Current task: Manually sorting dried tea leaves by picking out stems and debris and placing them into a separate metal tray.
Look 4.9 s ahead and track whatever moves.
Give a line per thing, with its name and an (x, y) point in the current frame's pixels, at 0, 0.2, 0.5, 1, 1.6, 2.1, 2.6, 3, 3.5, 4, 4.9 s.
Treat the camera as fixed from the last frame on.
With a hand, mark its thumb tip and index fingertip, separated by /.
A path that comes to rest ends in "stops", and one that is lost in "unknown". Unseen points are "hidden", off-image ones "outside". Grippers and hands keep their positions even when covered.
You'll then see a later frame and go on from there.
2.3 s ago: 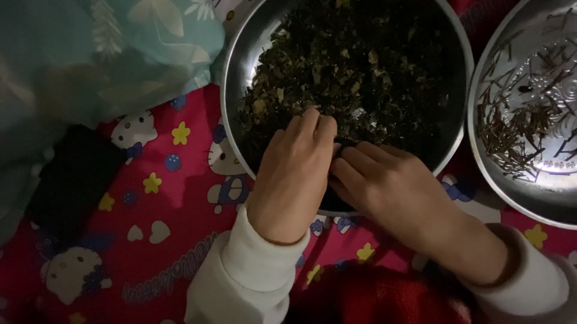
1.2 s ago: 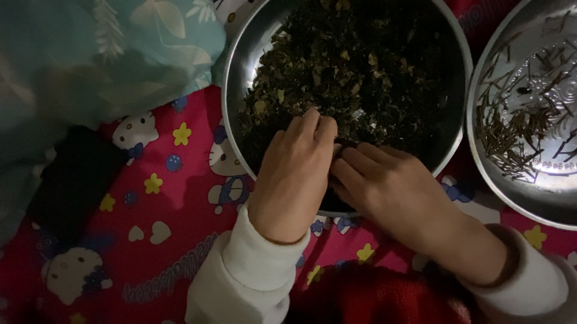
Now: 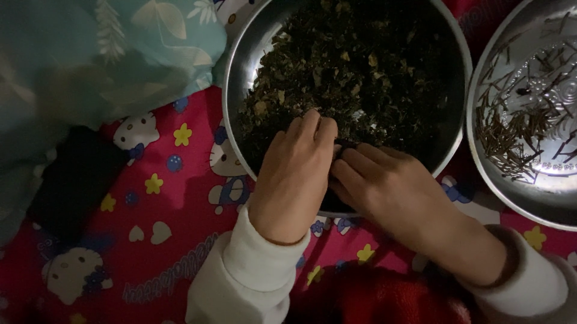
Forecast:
left hand: (321, 140)/(324, 151) (321, 141)/(324, 152) (325, 141)/(324, 153) (319, 141)/(324, 152) (320, 141)/(325, 152) (316, 142)/(323, 156) (311, 147)/(322, 157) stops
right hand: (333, 178)/(347, 182) (335, 178)/(347, 182) (334, 177)/(347, 182) (335, 176)/(346, 181) (338, 177)/(349, 183) (336, 179)/(348, 181) (339, 180)/(346, 171) (347, 179)/(349, 143) (349, 162)/(350, 171) (350, 166)/(341, 170) (359, 161)/(360, 183)

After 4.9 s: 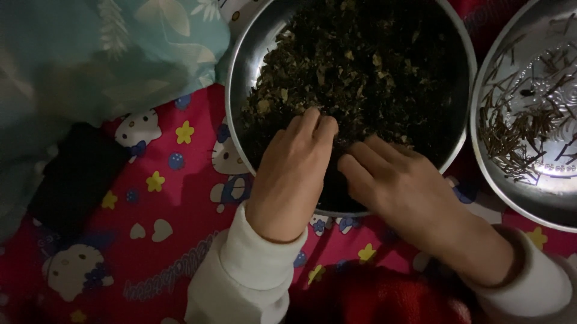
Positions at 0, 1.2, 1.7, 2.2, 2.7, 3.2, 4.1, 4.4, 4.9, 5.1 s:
left hand: (310, 146)/(324, 151) (313, 143)/(324, 150) (319, 140)/(324, 151) (320, 141)/(324, 149) (324, 143)/(327, 146) (322, 141)/(325, 149) (321, 141)/(324, 148) (314, 141)/(323, 151) (319, 134)/(325, 150) (322, 137)/(327, 145)
right hand: (361, 161)/(362, 183) (353, 167)/(347, 177) (355, 171)/(344, 175) (347, 167)/(355, 176) (349, 167)/(355, 178) (348, 168)/(358, 174) (357, 161)/(353, 170) (364, 163)/(349, 170) (359, 165)/(349, 171) (356, 164)/(349, 170)

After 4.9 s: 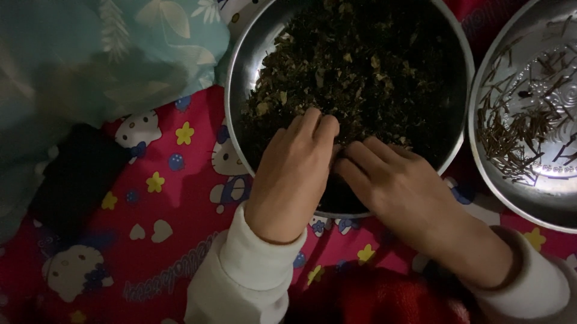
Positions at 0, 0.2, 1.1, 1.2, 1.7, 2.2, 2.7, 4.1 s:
left hand: (318, 136)/(324, 152) (321, 138)/(326, 147) (325, 141)/(324, 150) (331, 144)/(326, 148) (326, 142)/(325, 148) (327, 144)/(327, 148) (324, 141)/(325, 152) (322, 141)/(327, 149)
right hand: (358, 166)/(348, 173) (355, 165)/(348, 172) (338, 179)/(346, 171) stops

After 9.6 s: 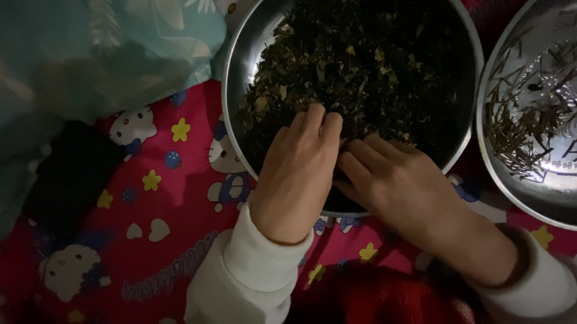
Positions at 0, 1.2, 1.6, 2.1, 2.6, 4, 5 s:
left hand: (315, 139)/(329, 146) (318, 138)/(331, 148) (316, 139)/(329, 149) (318, 140)/(331, 143) (317, 139)/(332, 142) (319, 136)/(329, 142) (329, 119)/(322, 88)

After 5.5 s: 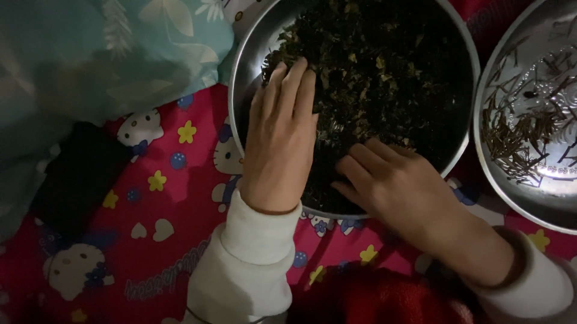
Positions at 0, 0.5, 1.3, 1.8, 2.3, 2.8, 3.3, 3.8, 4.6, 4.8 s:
left hand: (313, 114)/(313, 76) (318, 125)/(333, 111) (320, 118)/(309, 113) (324, 136)/(314, 131) (299, 123)/(310, 140) (299, 116)/(307, 139) (318, 118)/(324, 135) (325, 124)/(327, 138) (314, 131)/(320, 152) (318, 132)/(320, 153)
right hand: (337, 180)/(350, 174) (338, 180)/(352, 174) (338, 181)/(350, 174) (339, 182)/(347, 173) (338, 182)/(348, 173) (340, 182)/(348, 173) (343, 170)/(348, 163) (351, 144)/(354, 133) (349, 168)/(336, 173) (352, 169)/(326, 173)

